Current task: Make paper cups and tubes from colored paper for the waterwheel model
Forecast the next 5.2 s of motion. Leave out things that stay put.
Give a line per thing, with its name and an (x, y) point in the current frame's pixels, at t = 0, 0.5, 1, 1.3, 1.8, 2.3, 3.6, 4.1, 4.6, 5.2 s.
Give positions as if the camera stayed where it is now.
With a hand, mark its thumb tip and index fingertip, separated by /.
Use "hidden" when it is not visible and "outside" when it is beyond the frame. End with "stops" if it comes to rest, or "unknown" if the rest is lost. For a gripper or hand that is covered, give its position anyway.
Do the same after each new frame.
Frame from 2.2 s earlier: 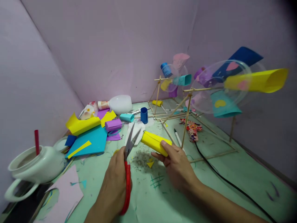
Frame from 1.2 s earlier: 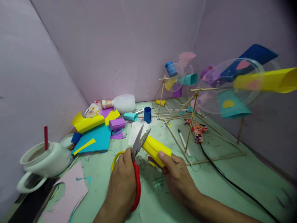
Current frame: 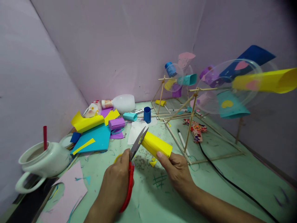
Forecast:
red and yellow handled scissors: (130, 158) (130, 159) (127, 154) (128, 155) (128, 158) (117, 150) (140, 159) (141, 158) (129, 151) (106, 149)
yellow paper cup: (157, 145) (159, 144) (158, 145) (158, 145) (159, 145) (155, 148) (144, 146) (144, 147) (148, 147) (144, 146)
left hand: (126, 168)/(132, 150) (127, 168)/(134, 160) (127, 157)/(131, 146) (126, 161)/(130, 146) (124, 162)/(129, 147) (126, 154)/(126, 150) (134, 164)/(134, 152) (135, 164)/(136, 149) (126, 158)/(122, 144) (118, 148)/(107, 140)
right hand: (157, 154)/(155, 167) (158, 153)/(154, 160) (157, 155)/(150, 153) (156, 156)/(150, 156) (158, 154)/(154, 159) (156, 152)/(158, 165) (156, 144)/(154, 153) (154, 146)/(153, 153) (154, 151)/(152, 148) (154, 154)/(150, 149)

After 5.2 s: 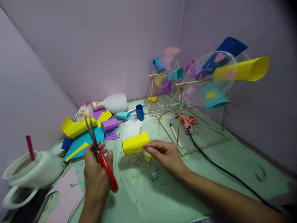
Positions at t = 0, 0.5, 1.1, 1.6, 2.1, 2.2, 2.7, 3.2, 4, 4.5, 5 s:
red and yellow handled scissors: (98, 152) (108, 151) (113, 151) (112, 155) (123, 155) (125, 155) (125, 155) (125, 156) (124, 158) (122, 157) (113, 154)
yellow paper cup: (136, 144) (132, 153) (138, 154) (149, 139) (148, 141) (147, 142) (146, 145) (147, 145) (148, 142) (148, 139) (146, 141)
left hand: (111, 149)/(99, 143) (122, 153)/(117, 144) (127, 157)/(121, 144) (119, 153)/(117, 144) unknown
right hand: (147, 151)/(142, 146) (145, 173)/(141, 173) (142, 165)/(136, 154) (155, 137)/(150, 137) (151, 141)/(147, 140) (150, 143)/(145, 141) (150, 144)/(142, 142) (150, 147)/(142, 145) (149, 149)/(142, 152) (150, 149)/(148, 160) (150, 146)/(143, 147)

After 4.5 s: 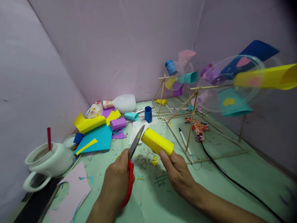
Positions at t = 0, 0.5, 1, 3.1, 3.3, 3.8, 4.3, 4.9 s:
red and yellow handled scissors: (129, 157) (121, 153) (119, 150) hidden (136, 156) stops
yellow paper cup: (157, 142) (155, 144) (147, 159) (161, 150) (160, 150) (161, 147) (162, 146) (159, 152)
left hand: (128, 164)/(132, 152) (130, 154)/(125, 144) (135, 158)/(128, 147) unknown
right hand: (159, 152)/(156, 163) (159, 149)/(152, 150) (148, 175)/(143, 166) (158, 153)/(151, 152) (158, 153)/(151, 153) (155, 151)/(150, 153) (156, 152)/(151, 151) (153, 160)/(148, 154)

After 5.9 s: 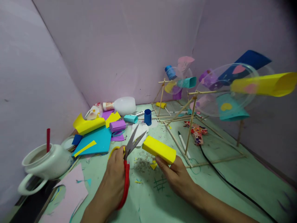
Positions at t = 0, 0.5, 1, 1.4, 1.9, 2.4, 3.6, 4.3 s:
red and yellow handled scissors: (126, 156) (133, 161) (133, 162) (133, 163) (110, 154) (110, 158) (100, 150) (108, 149)
yellow paper cup: (159, 150) (161, 155) (160, 157) (161, 157) (157, 153) (151, 163) (155, 150) (157, 152)
left hand: (125, 163)/(127, 147) (129, 169)/(136, 152) (126, 171)/(134, 155) (126, 172)/(135, 158) (123, 155)/(119, 149) (129, 161)/(124, 152) (103, 154)/(101, 149) (109, 153)/(106, 147)
right hand: (156, 158)/(150, 154) (158, 163)/(148, 155) (157, 166)/(146, 157) (157, 165)/(146, 158) (154, 159)/(149, 159) (155, 172)/(143, 168) (159, 146)/(156, 144) (158, 145)/(153, 146)

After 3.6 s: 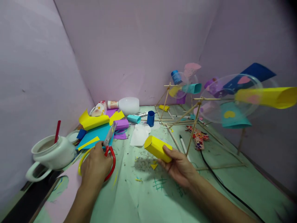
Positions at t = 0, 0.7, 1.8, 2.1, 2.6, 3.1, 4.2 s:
red and yellow handled scissors: (105, 146) (112, 145) (116, 149) stops
yellow paper cup: (158, 149) (159, 151) (150, 162) (127, 157) (123, 155) (150, 165) (142, 170)
left hand: (107, 149)/(105, 145) (113, 149)/(109, 143) (143, 167)/(145, 154) (119, 145)/(125, 138) (122, 149)/(127, 141) (136, 154)/(138, 143) (144, 158)/(142, 158)
right hand: (162, 146)/(159, 144) (161, 145)/(156, 146) (154, 158)/(152, 156) (170, 140)/(167, 144) (189, 134)/(189, 133) (167, 156)/(164, 142) (149, 168)/(144, 159)

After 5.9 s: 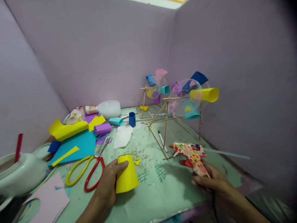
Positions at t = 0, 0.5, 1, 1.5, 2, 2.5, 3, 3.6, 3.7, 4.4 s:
floral patterned hot glue gun: (192, 155) (155, 160) (152, 165) (151, 165) (152, 164) (151, 164) (149, 163) (153, 161) stops
left hand: (130, 162)/(129, 162) (132, 166)/(132, 167) (134, 166)/(130, 167) (134, 166)/(129, 168) (134, 165)/(128, 168) (134, 165)/(129, 168) (134, 165)/(129, 167) (131, 163)/(130, 165) stops
right hand: (193, 175)/(188, 163) (159, 172)/(156, 169) (155, 177)/(150, 168) (154, 176)/(150, 170) (155, 175)/(152, 174) (154, 176)/(150, 171) (153, 174)/(150, 169) (155, 171)/(150, 162) (155, 172)/(150, 163) (154, 173)/(147, 161)

